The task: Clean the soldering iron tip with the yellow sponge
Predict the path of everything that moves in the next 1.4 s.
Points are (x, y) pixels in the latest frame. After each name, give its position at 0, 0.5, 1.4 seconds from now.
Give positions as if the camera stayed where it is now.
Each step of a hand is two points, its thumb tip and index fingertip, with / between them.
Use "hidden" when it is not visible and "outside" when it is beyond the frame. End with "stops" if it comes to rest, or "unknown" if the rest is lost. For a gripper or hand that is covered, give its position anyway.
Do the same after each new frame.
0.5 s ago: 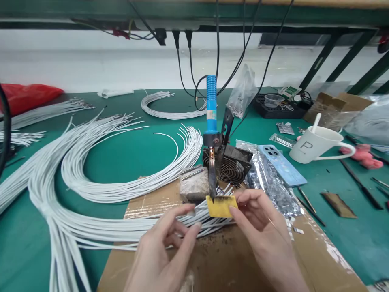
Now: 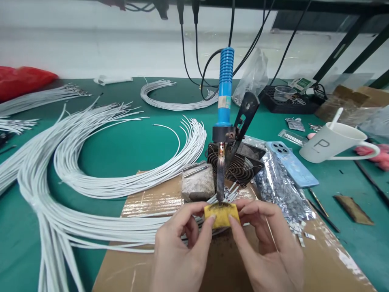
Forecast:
right hand: (234, 219)/(241, 217) (227, 218)/(228, 217) (233, 219)/(233, 214)

